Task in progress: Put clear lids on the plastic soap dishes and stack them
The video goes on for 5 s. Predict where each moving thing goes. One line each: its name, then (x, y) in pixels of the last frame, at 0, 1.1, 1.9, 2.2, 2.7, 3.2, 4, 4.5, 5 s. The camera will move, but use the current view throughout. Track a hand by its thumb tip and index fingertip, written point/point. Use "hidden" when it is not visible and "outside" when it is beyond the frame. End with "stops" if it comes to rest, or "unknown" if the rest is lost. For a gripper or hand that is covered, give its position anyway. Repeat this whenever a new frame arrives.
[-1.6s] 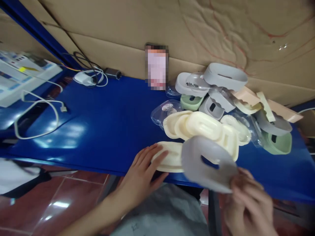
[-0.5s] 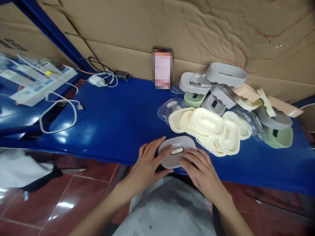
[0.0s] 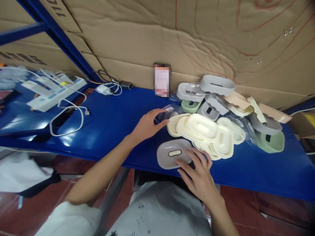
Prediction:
grey soap dish: (175, 154) (175, 151) (137, 122) (131, 115) stops
grey soap dish: (208, 111) (208, 111) (208, 111) (208, 111) (208, 111) (208, 111) (206, 111) (199, 136) (176, 163)
clear lid with sticker: (167, 114) (177, 149) (137, 119) (131, 112) stops
cream oval tray: (203, 127) (203, 127) (203, 127) (203, 127) (175, 140) (151, 139) (175, 164) (174, 161) hidden
cream oval tray: hidden hidden hidden hidden (175, 153) (169, 151) (171, 134) stops
cream oval tray: hidden hidden hidden hidden (172, 122) (166, 123) stops
left hand: (168, 120)/(166, 111) (179, 166)/(181, 146) (138, 132)/(137, 117) (175, 150)/(183, 139) (170, 154)/(176, 150) (148, 153)/(149, 152) (168, 175)/(173, 175) (165, 172)/(171, 167) (163, 173)/(169, 157)
right hand: (181, 168)/(177, 160) (185, 165)/(189, 148) (201, 162)/(202, 150) (211, 147)/(209, 136) (189, 157)/(183, 152) (168, 181)/(167, 167) (203, 117)/(205, 111) (214, 154)/(209, 146) (183, 184)/(179, 169)

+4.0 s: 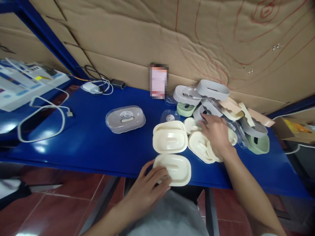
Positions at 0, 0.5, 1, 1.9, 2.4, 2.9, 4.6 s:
grey soap dish: (203, 115) (198, 141) (174, 169) (167, 168) (111, 143) (112, 139) (112, 139)
green soap dish: (257, 144) (257, 144) (257, 144) (257, 144) (257, 144) (257, 144) (203, 173)
cream oval tray: (170, 141) (170, 141) (170, 141) (170, 141) (165, 140) (170, 162) (169, 165)
left hand: (165, 183)/(171, 182) (162, 180)/(168, 173) (160, 180)/(167, 163) (156, 181)/(162, 167) (108, 158)/(107, 145) (160, 161)/(165, 147) (158, 174)/(163, 158)
right hand: (200, 120)/(201, 114) (213, 159)/(208, 152) (181, 191)/(177, 175) (174, 186)/(169, 175) (163, 168)/(162, 151) (171, 181)/(166, 169) (219, 197)/(214, 187)

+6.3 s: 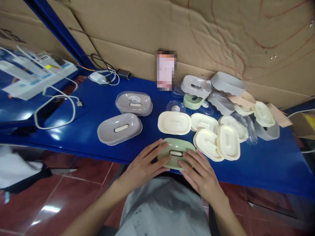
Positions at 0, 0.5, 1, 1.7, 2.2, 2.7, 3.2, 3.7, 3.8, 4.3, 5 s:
grey soap dish: (120, 129) (120, 129) (120, 129) (120, 129) (120, 129) (120, 129) (120, 129) (143, 136) (143, 137) (151, 143) (125, 151)
green soap dish: (176, 154) (178, 154) (177, 154) (175, 152) (175, 153) (173, 154) (67, 132) (92, 123) (89, 123) stops
clear lid with sticker: (176, 108) (176, 108) (176, 108) (176, 108) (176, 108) (176, 108) (176, 108) (176, 108) (176, 108) (176, 108) (172, 136)
clear lid with sticker: hidden hidden (208, 87) (177, 150) (177, 151) (175, 152) (64, 124) (89, 119) (86, 119) stops
cream oval tray: (174, 123) (174, 123) (174, 123) (174, 123) (174, 123) (174, 123) (174, 123) (174, 123) (177, 128) (191, 113) (189, 123)
left hand: (166, 167)/(170, 158) (169, 167)/(171, 157) (168, 167)/(171, 157) (167, 165)/(164, 142) (169, 169)/(170, 147) (168, 167)/(170, 145) (82, 147)/(40, 133) (98, 136)/(65, 121) (98, 140)/(73, 126) (142, 157)/(145, 154) (113, 166)/(114, 163)
right hand: (183, 169)/(179, 162) (208, 139)/(203, 127) (205, 95)/(209, 84) (181, 171)/(173, 169) (176, 170)/(170, 159) (174, 170)/(170, 154) (145, 165)/(136, 150) (153, 153)/(147, 139) (168, 142)/(163, 128) (190, 125)/(184, 117) (167, 157)/(165, 145)

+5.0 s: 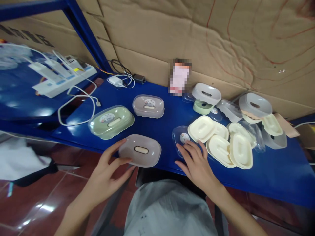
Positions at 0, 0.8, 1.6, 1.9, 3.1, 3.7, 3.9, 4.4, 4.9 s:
grey soap dish: (140, 151) (170, 152) (165, 147) (146, 127) stops
grey soap dish: (207, 94) (207, 94) (207, 94) (207, 94) (208, 92) (190, 155) stops
clear lid with sticker: (183, 139) (171, 149) (164, 145) (145, 124) stops
clear lid with sticker: hidden hidden hidden hidden hidden (198, 95) (198, 95) (198, 92) (192, 155)
cream oval tray: (241, 150) (241, 150) (241, 150) (244, 148) (191, 158) hidden hidden hidden hidden
left hand: (129, 164)/(131, 161) (160, 161)/(167, 148) (155, 158)/(157, 142) (146, 140)/(142, 125) (182, 169)/(187, 161) (182, 168)/(187, 160) (181, 168)/(186, 160) (181, 169)/(186, 162) (180, 167)/(186, 153)
right hand: (179, 159)/(177, 147) (177, 170)/(172, 158) (181, 169)/(171, 158) (225, 167)/(226, 154) (213, 102)/(211, 99) (197, 172)/(191, 166) (202, 163)/(196, 155) (201, 99)/(200, 92) (202, 174)/(200, 164)

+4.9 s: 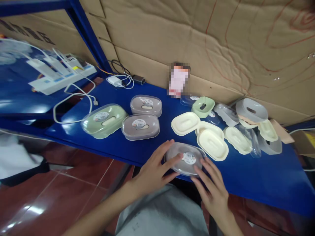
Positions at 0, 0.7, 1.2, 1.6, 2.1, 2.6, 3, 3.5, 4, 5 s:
grey soap dish: (186, 160) (185, 158) (184, 157) (161, 162) (142, 136) (144, 128) stops
green soap dish: (203, 107) (203, 107) (203, 107) (203, 107) (203, 107) (206, 106) (201, 128) (179, 147) (173, 148) (172, 151)
clear lid with sticker: (188, 158) (185, 155) (185, 155) (161, 160) (141, 133) (143, 125) stops
clear lid with sticker: (190, 100) (190, 100) (190, 100) (190, 100) (190, 100) (190, 100) (190, 100) (190, 100) (190, 100) (188, 127)
cream oval tray: (186, 123) (186, 123) (186, 123) (186, 123) (185, 123) (178, 144) (178, 150) (173, 157) hidden hidden
left hand: (176, 170)/(182, 156) (176, 170)/(180, 152) (175, 170)/(181, 152) (154, 176)/(152, 157) (140, 146)/(132, 132) (170, 160)/(170, 155) (165, 158)/(168, 153) (165, 158)/(169, 151) (166, 160)/(166, 152) (167, 166)/(165, 140)
right hand: (198, 177)/(196, 167) (190, 174)/(187, 162) (191, 174)/(189, 163) (173, 178)/(170, 163) (174, 152)/(174, 137) (201, 117)/(200, 110) (207, 144)/(201, 135) (186, 169)/(184, 156) (189, 165)/(180, 157) (199, 142)/(195, 126)

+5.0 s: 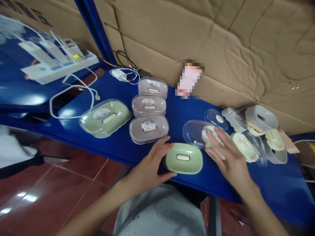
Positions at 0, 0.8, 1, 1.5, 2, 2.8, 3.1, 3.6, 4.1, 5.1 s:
green soap dish: (183, 159) (184, 163) (185, 162) (187, 164) (187, 166) (187, 164) (187, 163) (113, 86) (117, 89) (125, 93)
clear lid with sticker: (202, 134) (187, 162) (186, 163) (188, 163) (189, 165) (188, 163) (189, 163) (111, 79) (117, 83) (127, 89)
cream oval tray: (223, 154) (223, 154) (223, 154) (223, 154) (223, 154) (223, 154) (223, 154) (223, 154) (223, 154) (184, 157)
left hand: (173, 172)/(174, 145) (173, 175)/(177, 152) (172, 174)/(176, 151) (176, 179)/(179, 151) (176, 181)/(179, 153) (180, 182)/(184, 156) (179, 179)/(184, 155) (119, 107)/(96, 74) unknown
right hand: (208, 149)/(207, 133) (192, 178)/(191, 168) (195, 177)/(188, 169) (194, 178)/(190, 169) (194, 180)/(192, 174) (196, 179)/(191, 171) (194, 179)/(196, 167) (195, 180)/(199, 166) (203, 181)/(204, 168) (237, 127)/(238, 122)

